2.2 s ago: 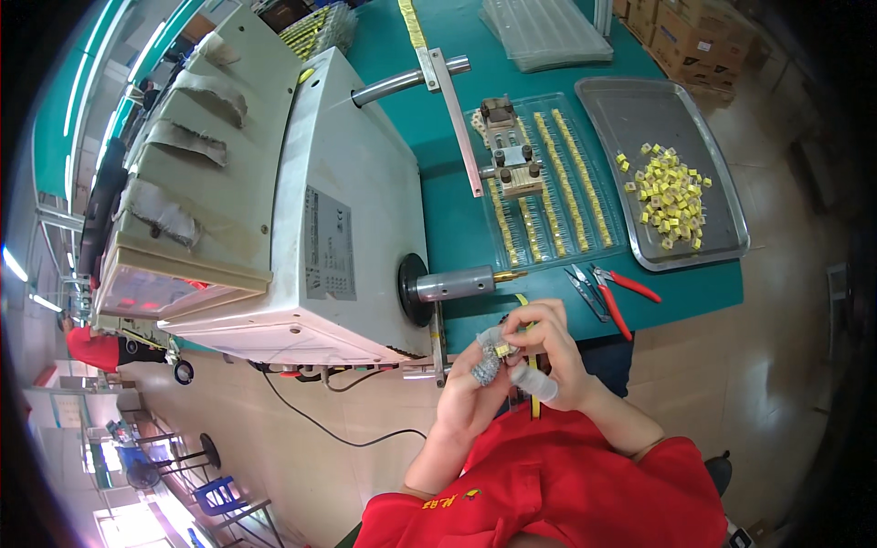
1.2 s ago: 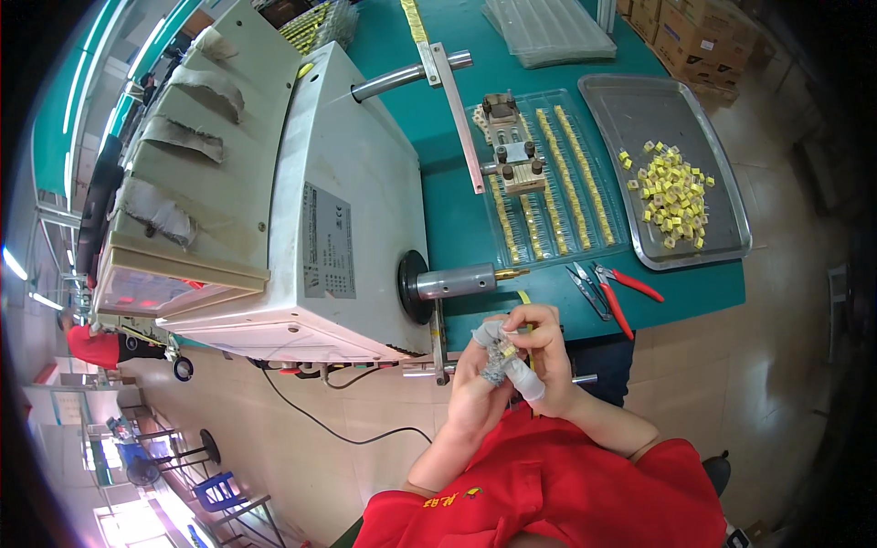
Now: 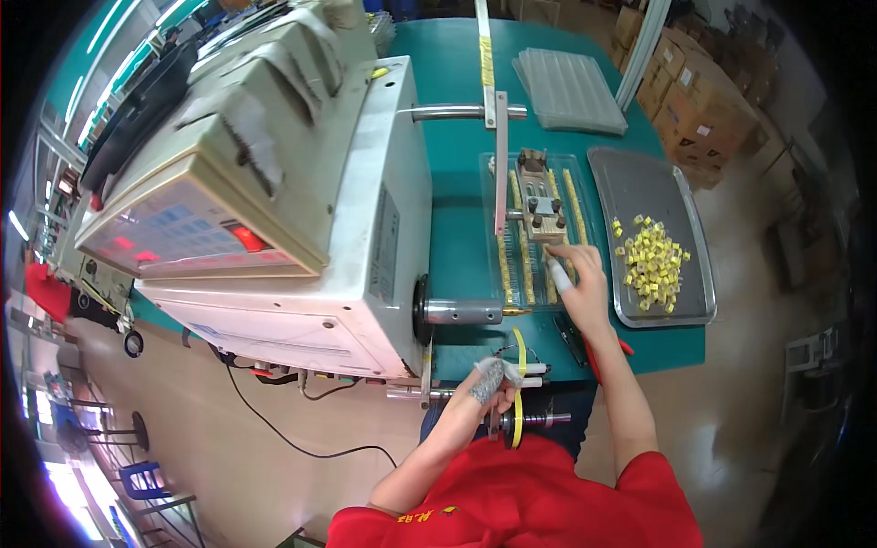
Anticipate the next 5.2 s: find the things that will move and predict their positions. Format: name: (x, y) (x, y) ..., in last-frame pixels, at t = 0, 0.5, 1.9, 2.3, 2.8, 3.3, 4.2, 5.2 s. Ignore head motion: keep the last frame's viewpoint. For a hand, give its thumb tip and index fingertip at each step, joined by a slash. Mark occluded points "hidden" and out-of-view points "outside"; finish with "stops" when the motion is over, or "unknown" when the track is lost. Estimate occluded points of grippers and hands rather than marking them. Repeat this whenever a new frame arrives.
small yellow-taped transformer bobbin: hidden hidden (535, 360) (514, 383) (512, 383) (512, 386) (546, 367) (546, 361)
left hand: (490, 367)/(511, 376) (475, 390)/(491, 393) (489, 370)/(520, 376) (497, 382)/(521, 375) (497, 389)/(520, 373) (500, 392)/(517, 372) (533, 383)/(544, 373) (537, 369)/(545, 355)
right hand: (558, 268)/(556, 253) (515, 210)/(511, 198) (549, 357)/(553, 348) (530, 377)/(536, 368) (515, 391)/(528, 372) (511, 393)/(517, 374) (541, 380)/(559, 356) (545, 372)/(554, 352)

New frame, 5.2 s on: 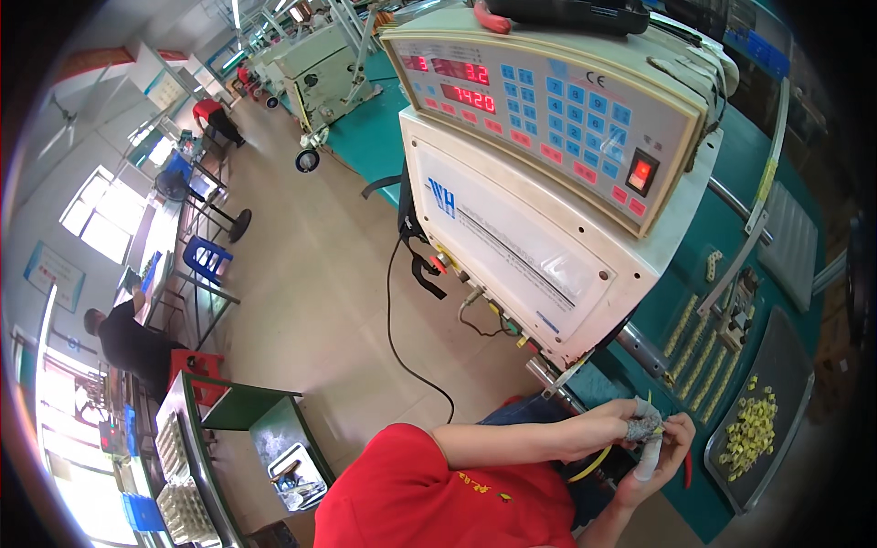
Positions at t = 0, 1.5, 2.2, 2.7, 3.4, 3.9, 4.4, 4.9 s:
small yellow-taped transformer bobbin: (656, 430) (642, 432) (639, 424) (644, 417) (635, 430) (627, 431) (626, 432) (631, 424)
left hand: (649, 430)/(657, 426) (639, 435)/(650, 417) (637, 420)/(648, 413) (630, 414)/(642, 404) (627, 427)/(643, 424) (617, 433)/(635, 423) (619, 435)/(635, 424) (620, 426)/(638, 415)
right hand: (650, 438)/(666, 428) (630, 443)/(655, 428) (626, 431)/(652, 411) (635, 426)/(664, 414) (630, 435)/(651, 426) (632, 435)/(640, 431) (621, 441)/(639, 434) (635, 437)/(654, 430)

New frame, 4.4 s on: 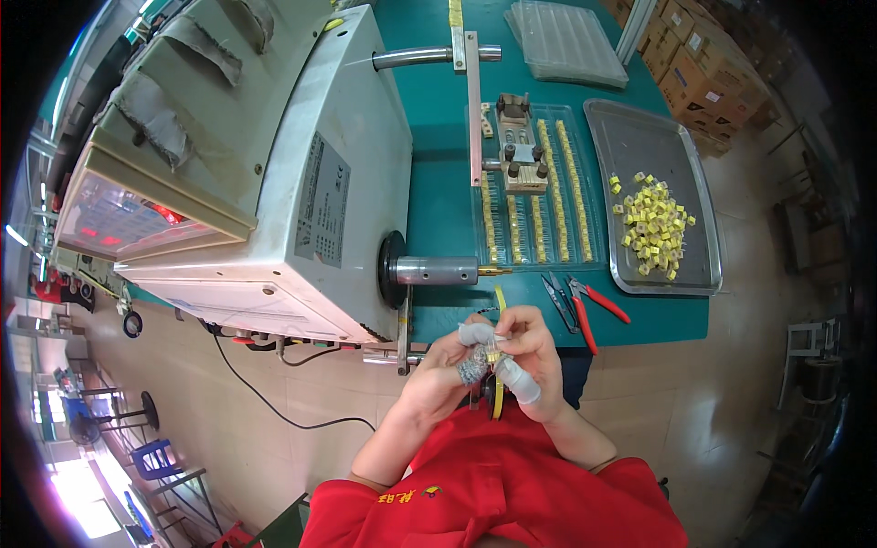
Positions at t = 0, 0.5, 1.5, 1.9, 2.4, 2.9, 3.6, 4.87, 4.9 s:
small yellow-taped transformer bobbin: (492, 356) (487, 348) (496, 354) (494, 348) (505, 352) (511, 354) (504, 351) hidden hidden
left hand: (487, 364)/(498, 340) (475, 359)/(493, 329) (485, 360)/(500, 338) (480, 354)/(497, 332) (489, 357)/(509, 335) (503, 363)/(510, 333) (506, 363)/(502, 326) (468, 347)/(482, 351) (470, 350)/(482, 353)
right hand: (494, 367)/(504, 350) (504, 355)/(515, 337) (504, 361)/(510, 354) (499, 360)/(515, 334) (499, 362)/(518, 337) (494, 364)/(518, 336) (495, 369)/(511, 336) (539, 193)/(542, 179) (533, 183)/(535, 170)

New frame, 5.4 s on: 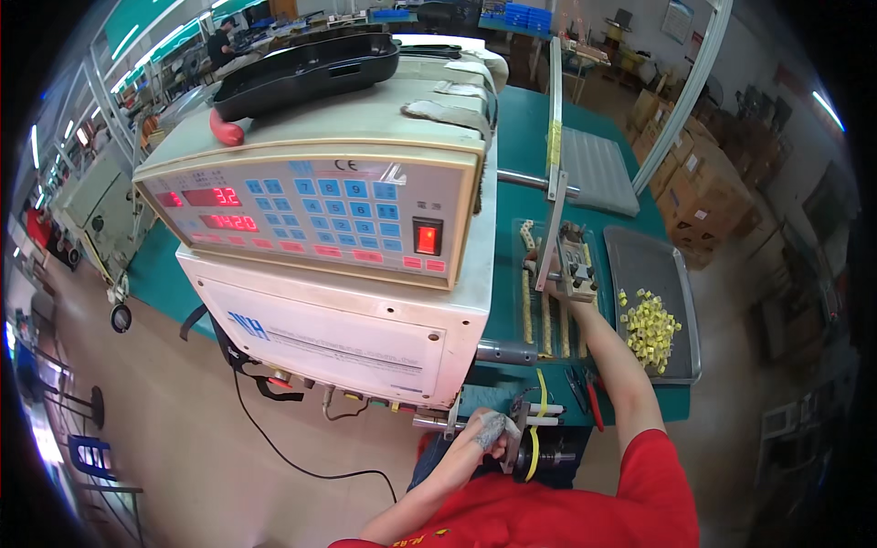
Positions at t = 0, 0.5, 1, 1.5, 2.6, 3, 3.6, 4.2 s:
small yellow-taped transformer bobbin: hidden hidden hidden (562, 408) (540, 414) stops
left hand: (492, 419)/(507, 427) (493, 419)/(508, 425) (510, 418)/(526, 430) (541, 397)/(564, 419) (533, 415)/(540, 397) (535, 412)/(540, 395) (526, 413)/(533, 398) (526, 420)/(534, 404)
right hand: (532, 268)/(532, 258) (536, 251)/(536, 241) (569, 262)/(571, 256) (571, 406)/(573, 398) (545, 415)/(551, 405) (536, 419)/(546, 405) stops

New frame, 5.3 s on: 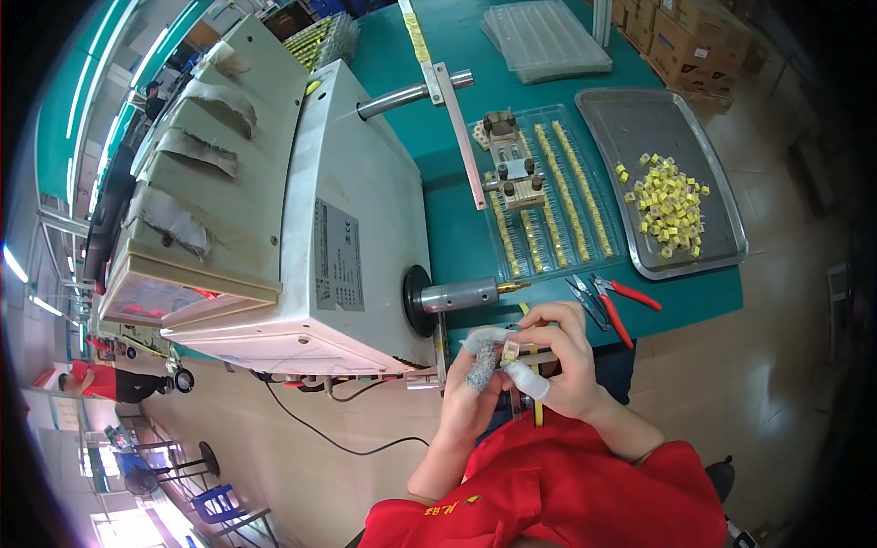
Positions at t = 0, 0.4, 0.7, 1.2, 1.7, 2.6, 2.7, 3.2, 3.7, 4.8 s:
small yellow-taped transformer bobbin: (510, 352) (496, 348) (511, 359) (517, 368) (519, 368) (524, 363) (526, 362) stops
left hand: (493, 356)/(505, 338) (497, 362)/(491, 330) (497, 369)/(519, 340) (513, 373)/(523, 348) (513, 373)/(519, 354) (516, 371)/(522, 350) (519, 371)/(522, 350) (516, 367)/(525, 351) (527, 367)/(523, 348) (531, 364)/(523, 347)
right hand: (511, 368)/(519, 340) (513, 369)/(511, 339) (518, 371)/(521, 341) (520, 368)/(531, 356) (521, 377)/(528, 359) (520, 368)/(533, 352) (524, 365)/(536, 351) (522, 382)/(537, 355) (522, 379)/(537, 350) (530, 377)/(540, 351)

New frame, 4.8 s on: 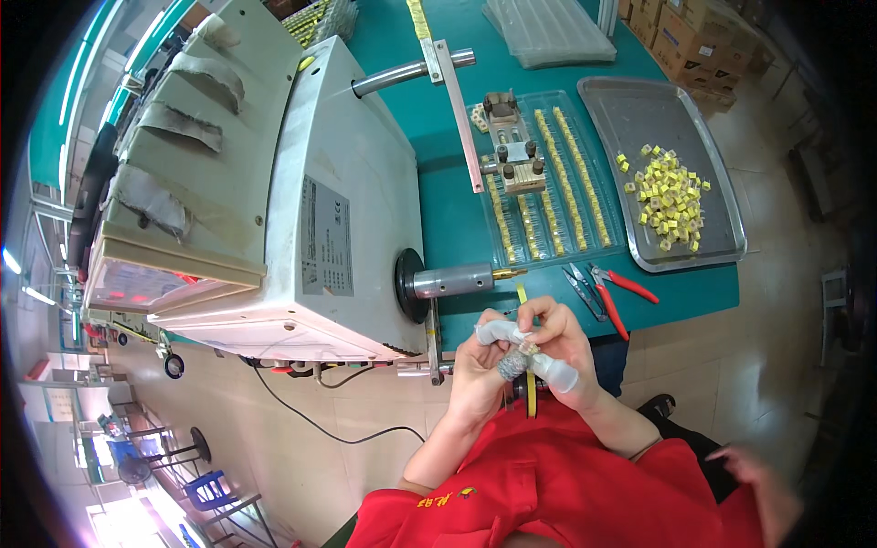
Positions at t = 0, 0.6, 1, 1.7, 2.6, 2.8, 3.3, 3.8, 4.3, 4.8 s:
small yellow-taped transformer bobbin: hidden hidden hidden hidden hidden hidden (546, 331) (507, 325) (518, 341) (508, 340)
left hand: (526, 352)/(518, 335) (498, 346)/(514, 325) (502, 341)/(513, 332) (486, 383)/(493, 380) (492, 377)/(498, 377) (491, 377)/(498, 374) (511, 350)/(548, 355) (491, 334)/(515, 315) (506, 348)/(529, 319) (498, 348)/(515, 321)
right hand: (526, 366)/(537, 339) (526, 351)/(524, 337) (526, 347)/(523, 329) (502, 156)/(498, 143) (494, 128)/(493, 117) (502, 127)/(503, 113) (557, 324)/(562, 316) (528, 332)/(531, 309) (516, 354)/(534, 329) (513, 352)/(521, 332)

